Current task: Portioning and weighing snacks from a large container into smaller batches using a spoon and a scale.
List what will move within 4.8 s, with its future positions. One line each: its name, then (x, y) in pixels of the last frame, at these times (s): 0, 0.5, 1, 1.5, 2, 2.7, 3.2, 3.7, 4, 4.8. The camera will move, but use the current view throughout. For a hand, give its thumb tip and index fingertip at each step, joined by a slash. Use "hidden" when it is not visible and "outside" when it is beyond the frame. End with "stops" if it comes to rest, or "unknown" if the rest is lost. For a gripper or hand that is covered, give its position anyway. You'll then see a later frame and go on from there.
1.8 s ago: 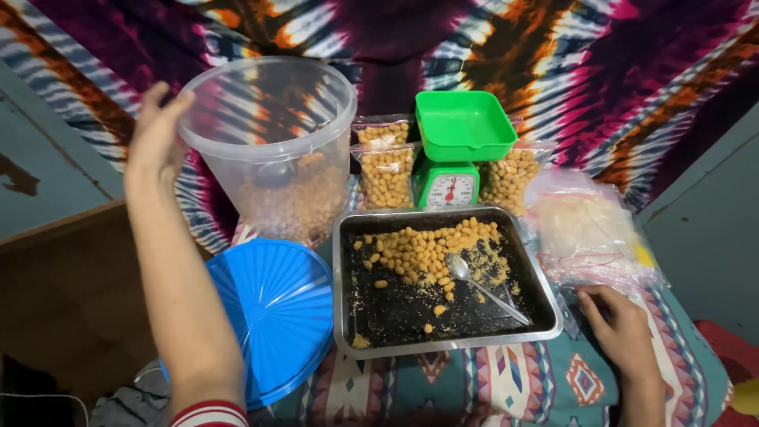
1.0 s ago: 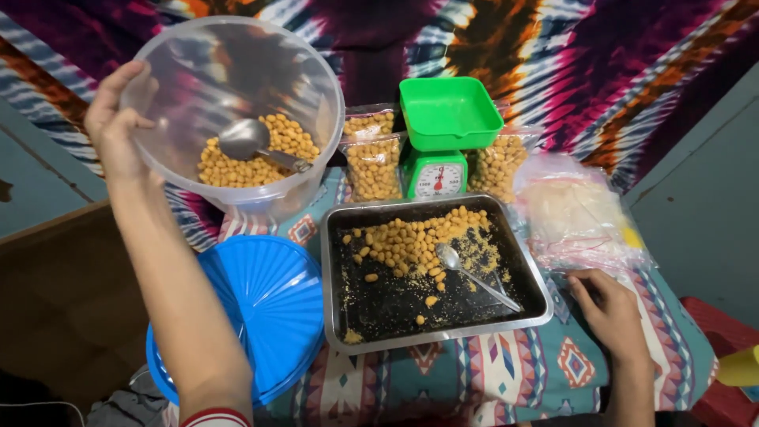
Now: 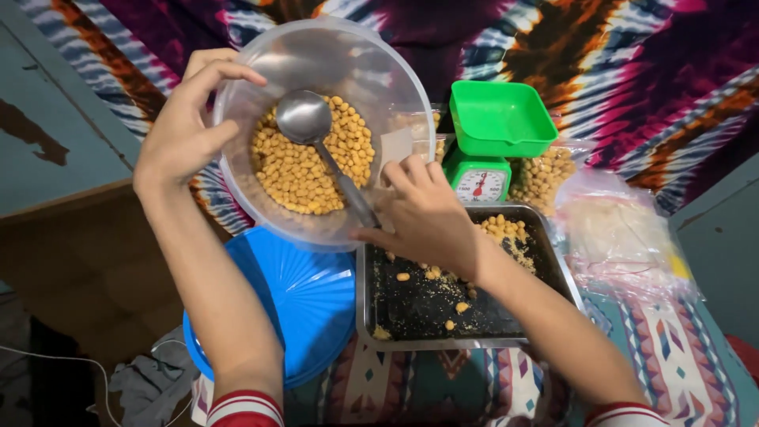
large clear plastic container: (324, 133) (325, 129) (331, 138) (327, 129) (324, 123) (307, 115) (305, 111) (304, 111) (299, 111) (297, 111)
large metal ladle: (325, 154) (329, 138) (325, 142) (356, 113) (348, 185) (329, 148) (381, 116) (469, 90) (561, 83) (590, 80)
left hand: (223, 133)/(260, 88) (243, 115)/(254, 98) (241, 122)/(272, 97) (234, 95)/(262, 71) (233, 87)/(260, 61) (212, 83)/(213, 36) (216, 80)/(215, 32) (212, 83)/(212, 35) stops
right hand: (353, 238)/(381, 209) (386, 168)/(398, 171) (363, 169)/(391, 137) (410, 152)/(406, 114) (386, 206)/(400, 185) (396, 141)/(387, 127) (468, 107)/(452, 90) (597, 78)/(563, 58) (705, 83)/(657, 72) (681, 111)/(640, 85)

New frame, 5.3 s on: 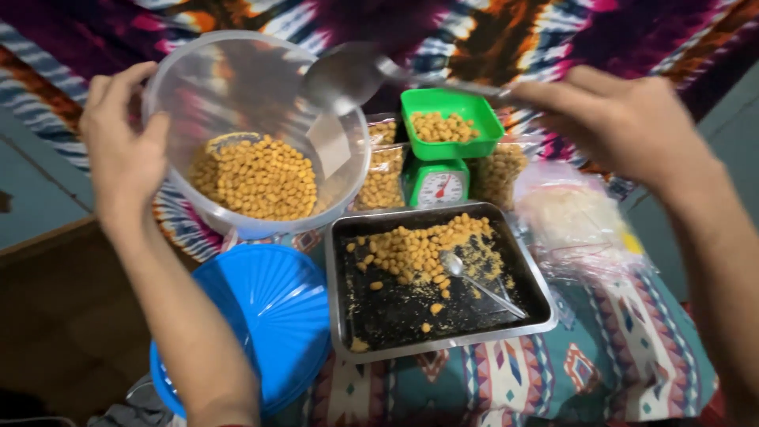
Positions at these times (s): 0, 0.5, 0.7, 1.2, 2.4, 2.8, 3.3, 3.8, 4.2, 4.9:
large clear plastic container: (256, 134) (268, 142) (271, 149) (280, 147) (271, 143) (261, 139) (264, 137) (262, 137) stops
large metal ladle: (409, 78) (270, 128) (263, 123) (319, 191) (276, 163) (316, 140) (372, 123) (436, 101) (505, 86) (512, 97)
left hand: (156, 119)/(153, 65) (163, 125)/(168, 71) (174, 128)/(175, 76) (195, 121)/(195, 74) (172, 118)/(176, 73) (159, 117)/(157, 74) (165, 117)/(164, 71) (164, 118)/(159, 73) (157, 118)/(152, 73) (160, 122)/(154, 74)
right hand: (537, 117)/(513, 95) (363, 135)/(323, 117) (341, 127)/(303, 112) (358, 189)/(376, 185) (327, 153)/(327, 147) (379, 131)/(377, 118) (453, 109)/(440, 96) (530, 83)/(518, 64) (593, 79)/(583, 71) (571, 84)/(585, 74)

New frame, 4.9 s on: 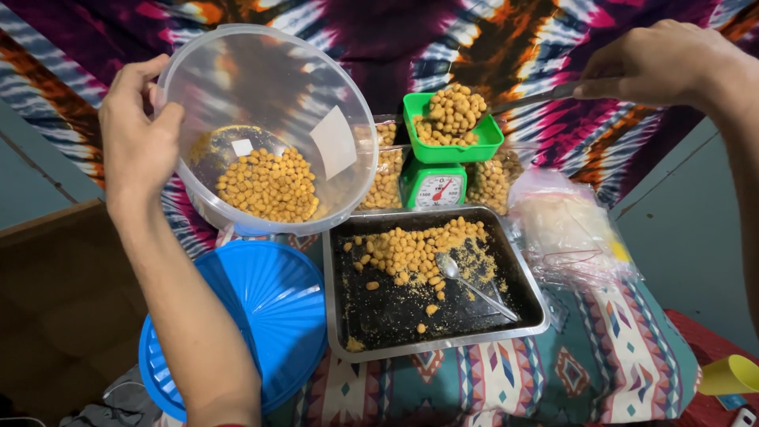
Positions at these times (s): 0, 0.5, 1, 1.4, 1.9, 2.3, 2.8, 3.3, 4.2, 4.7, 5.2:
large metal ladle: (516, 103) (518, 75) (447, 22) (321, 108) (296, 124) (298, 189) (266, 163) (294, 135) (397, 99) (501, 92) (523, 97)
left hand: (170, 108)/(167, 60) (173, 107)/(167, 58) (176, 111)/(174, 66) (179, 117)/(174, 80) (169, 116)/(166, 75) (170, 110)/(171, 67) (181, 113)/(179, 70) (174, 110)/(171, 65) (175, 109)/(171, 64) (171, 111)/(166, 65) (170, 112)/(161, 64)
right hand: (574, 93)/(586, 84) (574, 81)/(580, 50) (605, 45)/(593, 33) (417, 106)/(385, 90) (355, 116)/(348, 115) (348, 166)/(329, 160) (314, 155)/(325, 145) (355, 128)/(354, 106) (479, 99)/(470, 75) (598, 83)/(597, 70) (575, 95)/(597, 75)

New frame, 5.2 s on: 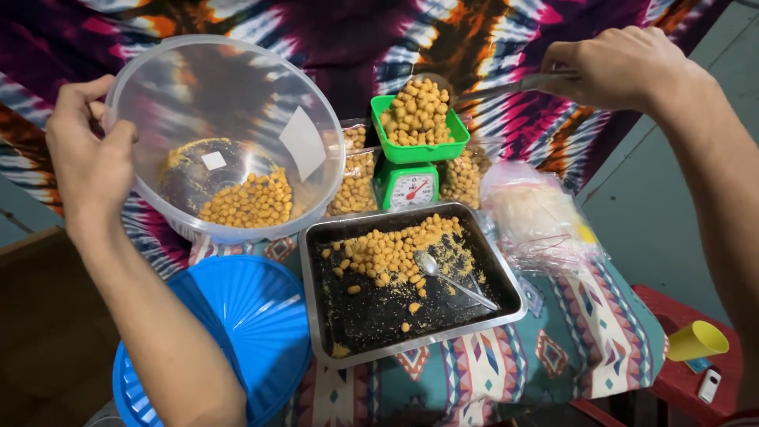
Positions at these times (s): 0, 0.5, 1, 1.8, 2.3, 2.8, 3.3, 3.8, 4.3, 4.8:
large clear plastic container: (225, 140) (225, 139) (223, 140) (224, 139) (224, 140) (230, 141) (243, 149) (246, 147) (243, 142) (232, 145)
large metal ladle: (483, 93) (477, 49) (462, 86) (473, 103) (474, 90) (406, 84) (257, 127) (281, 205) (231, 167) (265, 134)
left hand: (123, 130)/(110, 81) (123, 130)/(111, 81) (120, 129)/(111, 82) (122, 132)/(109, 83) (122, 133)/(109, 84) (124, 129)/(117, 85) (139, 137)/(128, 102) (142, 126)/(141, 96) (137, 130)/(132, 95) (127, 135)/(120, 96)
right hand: (530, 88)/(549, 68) (552, 57)/(567, 41) (527, 98)/(518, 72) (556, 112)/(539, 89) (560, 111)/(551, 85) (504, 115)/(491, 89) (328, 135)/(304, 118) (323, 190)/(333, 189) (275, 163)/(281, 157) (324, 125)/(324, 117)

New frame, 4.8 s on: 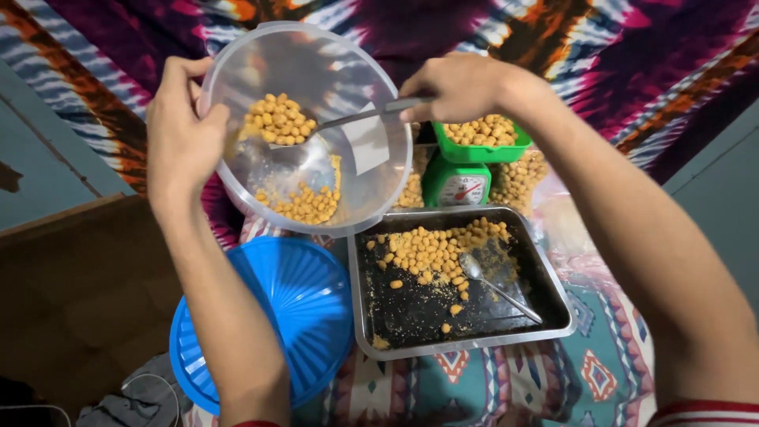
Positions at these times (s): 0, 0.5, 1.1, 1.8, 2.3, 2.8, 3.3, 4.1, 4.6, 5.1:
large clear plastic container: (306, 129) (304, 127) (300, 126) (299, 128) (315, 154) (313, 138) (330, 134) (302, 126) (289, 128) (287, 126)
large metal ladle: (338, 121) (435, 105) (550, 100) (557, 56) (421, 117) (345, 172) (307, 165) (418, 118) (521, 94) (554, 95)
left hand: (215, 111)/(213, 74) (209, 111)/(210, 71) (207, 111)/(206, 69) (208, 112)/(207, 68) (222, 113)/(218, 103) (219, 107)/(213, 102) (250, 100)/(236, 97) (211, 92)/(205, 88) (193, 97)/(189, 90) (192, 98)/(189, 90)
right hand: (398, 117)/(396, 108) (519, 100)/(512, 87) (640, 96)/(635, 87) (649, 70)/(652, 41) (544, 144)/(524, 114) (380, 182)/(404, 180) (342, 161)/(347, 158) (504, 104)/(497, 101) (631, 85)/(624, 76) (633, 89)/(643, 78)

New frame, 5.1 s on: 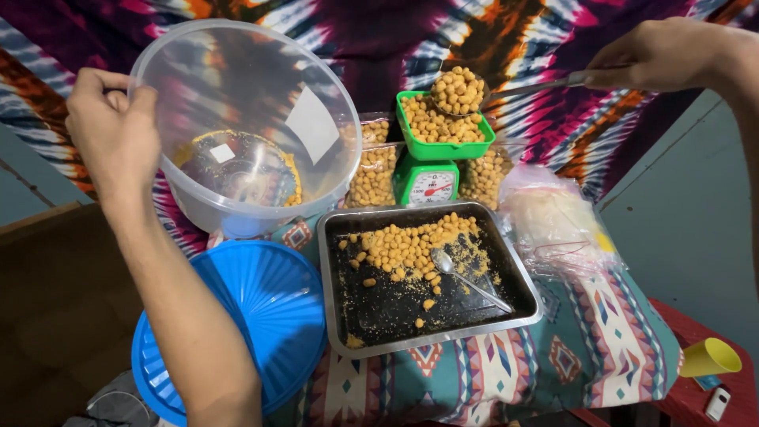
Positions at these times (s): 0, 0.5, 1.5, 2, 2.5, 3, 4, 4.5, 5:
large clear plastic container: (245, 128) (246, 130) (245, 129) (243, 129) (243, 129) (244, 128) (235, 129) (243, 145) (235, 140)
large metal ladle: (512, 93) (519, 90) (519, 92) (507, 104) (517, 95) (531, 117) (548, 108) (528, 135) (569, 217)
left hand: (140, 101)/(136, 92) (139, 100)/(135, 93) (140, 102)/(134, 98) (138, 103)/(130, 97) (138, 101)/(132, 95) (138, 104)/(132, 95) (132, 93)/(126, 96) (150, 106)/(148, 122) (131, 107)/(138, 118)
right hand: (584, 85)/(593, 74) (576, 86)/(597, 75) (577, 108)/(594, 94) (578, 155)/(569, 138) (569, 169)/(566, 139) (581, 187)/(579, 160) (578, 193)/(586, 159) (575, 240)/(569, 213) (587, 277)/(591, 273)

